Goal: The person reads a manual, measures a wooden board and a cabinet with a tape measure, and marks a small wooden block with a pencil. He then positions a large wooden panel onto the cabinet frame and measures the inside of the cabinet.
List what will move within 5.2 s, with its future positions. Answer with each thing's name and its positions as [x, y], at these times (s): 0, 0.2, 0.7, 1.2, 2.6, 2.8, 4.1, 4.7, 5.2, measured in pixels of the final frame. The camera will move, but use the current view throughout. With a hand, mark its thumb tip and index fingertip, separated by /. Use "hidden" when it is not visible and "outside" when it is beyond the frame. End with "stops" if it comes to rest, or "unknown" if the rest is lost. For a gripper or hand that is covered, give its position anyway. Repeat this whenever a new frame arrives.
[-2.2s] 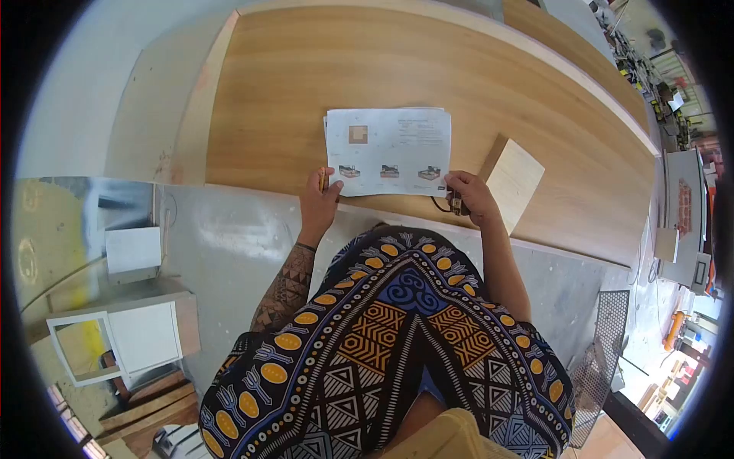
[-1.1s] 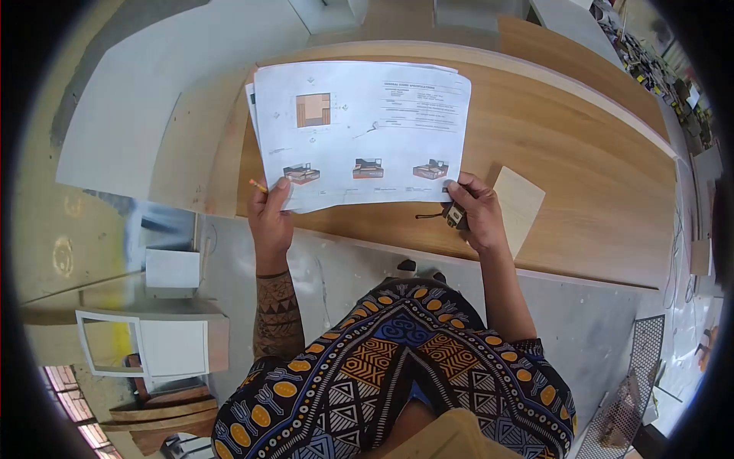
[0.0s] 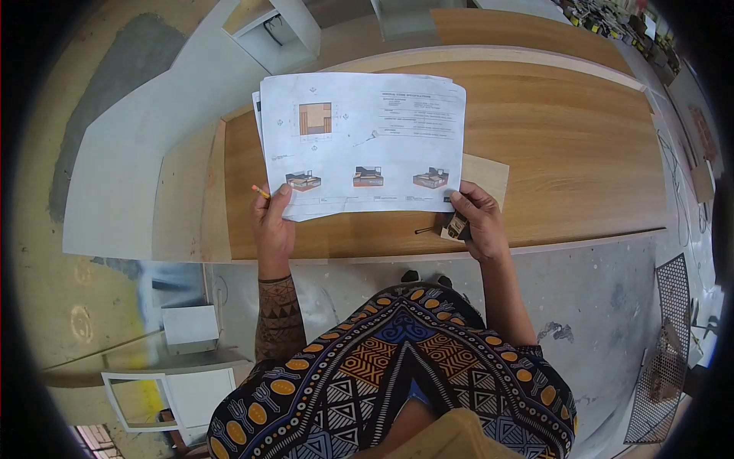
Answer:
stack of printed plan sheets: [364, 143] [364, 143] [364, 144] [365, 144] [362, 143] [360, 142] [362, 147] [391, 180] [386, 182]
yellow pencil: [262, 192] [262, 191] [262, 192] [264, 191] [269, 197] [269, 200] [277, 202] [329, 218] hidden
left hand: [283, 189]/[285, 173] [284, 188]/[286, 171] [283, 190]/[285, 173] [285, 187]/[288, 173] [289, 190]/[291, 178] [289, 193]/[291, 181] [287, 192]/[297, 184] [341, 213]/[330, 208] [418, 225]/[418, 226]
right hand: [453, 193]/[446, 185] [453, 192]/[446, 186] [454, 193]/[447, 187] [453, 195]/[447, 187] [451, 187]/[445, 182] [452, 185]/[444, 179] [451, 184]/[445, 176] [457, 207]/[458, 200] [441, 224]/[441, 194]

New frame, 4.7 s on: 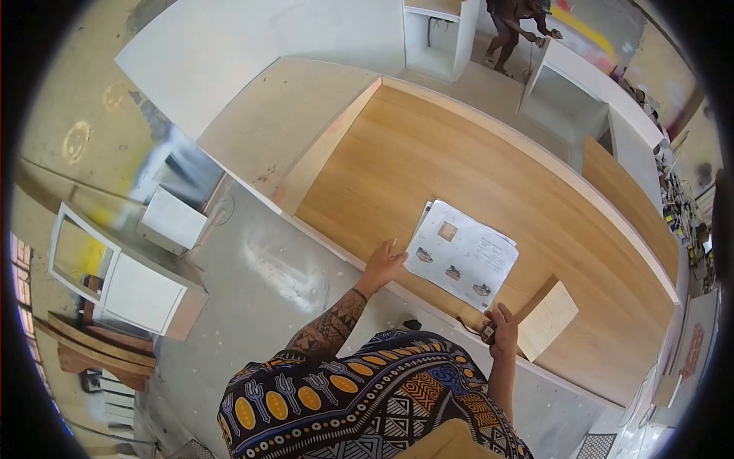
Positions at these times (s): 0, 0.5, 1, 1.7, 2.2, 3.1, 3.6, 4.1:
yellow pencil: [390, 247] hidden hidden [238, 170] [235, 197] [225, 185] [226, 184] [212, 189]
tape measure: [489, 333] [483, 333] [472, 325] [392, 224] [329, 140] [339, 141] [315, 166] [233, 211]
left hand: [404, 251]/[395, 238] [469, 314]/[465, 311] [455, 306]/[450, 309] [243, 164]/[242, 163] [242, 192]/[243, 186] [233, 180]/[235, 175] [234, 180]/[237, 175] [221, 184]/[223, 179]
right hand: [496, 311]/[497, 304] [484, 321]/[496, 296] [468, 334]/[471, 303] [383, 228]/[386, 221] [324, 141]/[329, 138] [334, 143]/[336, 135] [313, 153]/[311, 158] [234, 193]/[242, 200]

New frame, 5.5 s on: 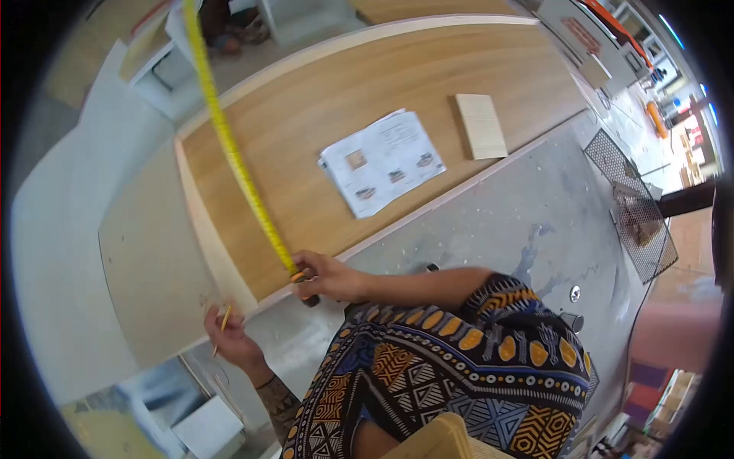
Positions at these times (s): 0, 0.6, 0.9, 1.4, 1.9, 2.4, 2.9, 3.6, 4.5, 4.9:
yellow pencil: [222, 327] [362, 199] [428, 145] [493, 96] [516, 113] [510, 125] [503, 115] [508, 119] [509, 109] [510, 108]
tape measure: [306, 289] [555, 249] [555, 250] [576, 228] [575, 142] [542, 123] stops
small pale wooden block: [481, 126] [497, 122] [511, 112] [536, 101] [534, 105] [522, 110] [512, 118] [517, 113] [523, 111] [524, 111]
left hand: [213, 322]/[216, 307] [490, 155]/[471, 141] [504, 142]/[488, 114] [503, 89]/[504, 97] [521, 110]/[517, 109] [516, 121]/[510, 120] [507, 113]/[505, 112] [515, 120]/[512, 120] [514, 109]/[511, 108] [514, 107]/[511, 106]
right hand: [295, 292]/[291, 272] [558, 240]/[557, 231] [561, 241]/[560, 237] [558, 254]/[557, 254] [573, 131]/[569, 130] [537, 117]/[535, 116] [529, 121]/[534, 121] [531, 119]/[536, 119] stops

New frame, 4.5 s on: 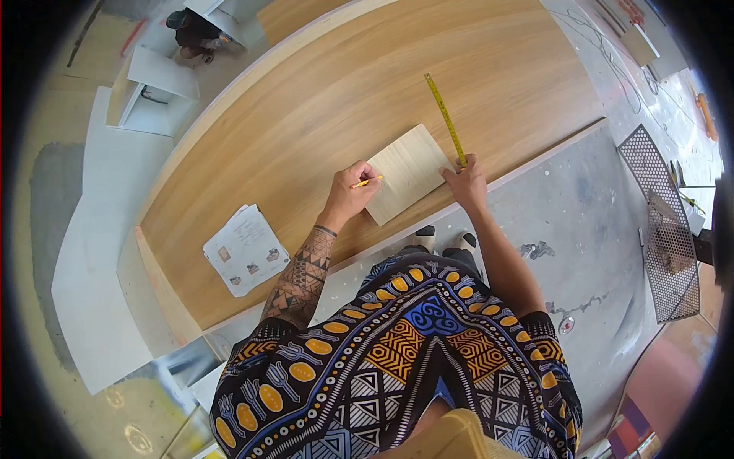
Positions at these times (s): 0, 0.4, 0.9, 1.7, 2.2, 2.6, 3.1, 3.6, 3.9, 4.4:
yellow pencil: [366, 182] [367, 180] [369, 177] [379, 179] [388, 166] [386, 162] [398, 158] [345, 193] [353, 179] [561, 109]
tape measure: [463, 166] [464, 167] [464, 166] [464, 167] [464, 166] [465, 166] [464, 165] [466, 165] [484, 169] [620, 195]
small pale wooden block: [404, 173] [405, 173] [405, 174] [408, 173] [408, 174] [407, 172] [407, 173] [402, 172] [417, 164] [589, 147]
left hand: [377, 179]/[372, 177] [376, 177]/[372, 175] [381, 173]/[375, 173] [390, 179]/[386, 178] [398, 166]/[395, 166] [402, 160]/[398, 159] [412, 157]/[407, 156] [352, 185]/[340, 176] [361, 167]/[349, 163] [576, 111]/[564, 95]
right hand: [441, 171]/[463, 162] [442, 171]/[462, 163] [442, 171]/[463, 162] [443, 171]/[463, 164] [442, 171]/[462, 164] [444, 170]/[463, 164] [443, 171]/[463, 163] [447, 171]/[461, 164] [467, 166]/[474, 164] [628, 174]/[616, 175]

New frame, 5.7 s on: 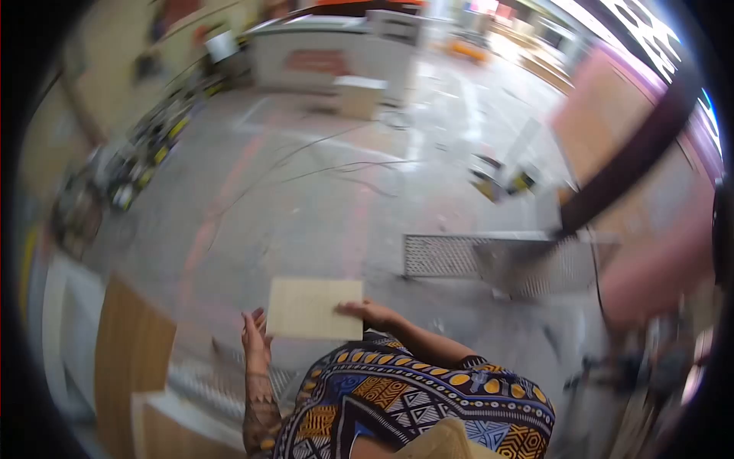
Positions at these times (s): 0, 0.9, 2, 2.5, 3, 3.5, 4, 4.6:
tape measure: hidden [164, 367] hidden hidden hidden hidden [280, 404] [320, 448]
small pale wooden block: [315, 309] [139, 370] [133, 310] [162, 278] [152, 304] [173, 380] [230, 419] outside
large wood-grain panel: [130, 361] [121, 457] [115, 420] [112, 404] [127, 457] outside outside outside
left hand: [252, 312]/[263, 310] [162, 446]/[164, 444] [161, 451]/[163, 442] [139, 405]/[140, 403] outside outside outside outside
right hand: [342, 304]/[336, 306] [139, 353]/[144, 358] [130, 293]/[139, 299] [163, 258]/[173, 271] [159, 286]/[153, 288] [175, 368]/[173, 357] [241, 410]/[238, 397] [288, 456]/[285, 445]

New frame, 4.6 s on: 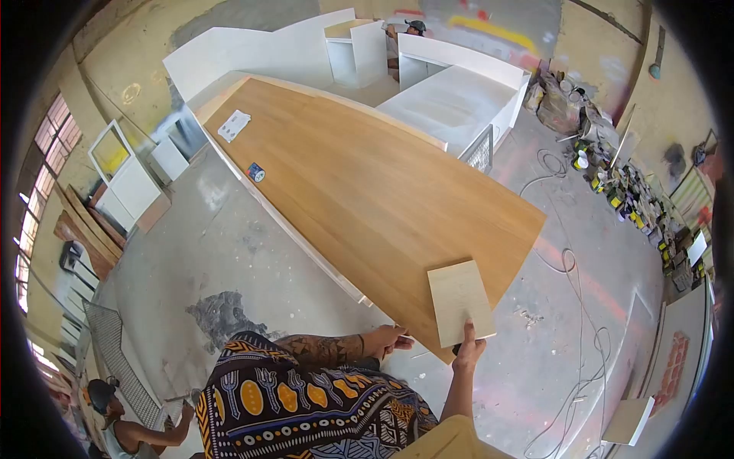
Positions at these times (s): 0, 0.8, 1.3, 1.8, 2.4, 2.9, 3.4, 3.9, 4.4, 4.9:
yellow pencil: [404, 336] [473, 309] [519, 287] [526, 238] [536, 170] [550, 154] [557, 131] hidden hidden hidden
tape measure: [458, 349] [514, 346] [545, 343] [561, 309] [586, 266] [596, 243] [595, 176] [589, 148] [583, 127] [573, 111]
small pale wooden block: [461, 302] [414, 287] [548, 295] [549, 242] [551, 174] [560, 155] [566, 133] [566, 104] [558, 90] [559, 101]
left hand: [405, 325]/[409, 338] [375, 311]/[374, 323] [532, 294]/[528, 298] [537, 242]/[536, 246] [544, 173]/[543, 177] [555, 154]/[555, 159] [561, 132]/[561, 135] [563, 103]/[563, 106] [558, 92]/[558, 93] [560, 104]/[561, 105]
right hand: [470, 321]/[470, 321] [439, 302]/[435, 299] [557, 319]/[551, 316] [572, 291]/[558, 294] [574, 288]/[566, 291] [595, 237]/[592, 241] [592, 167]/[590, 172] [593, 154]/[590, 153] [578, 121]/[577, 125] [567, 105]/[566, 109]

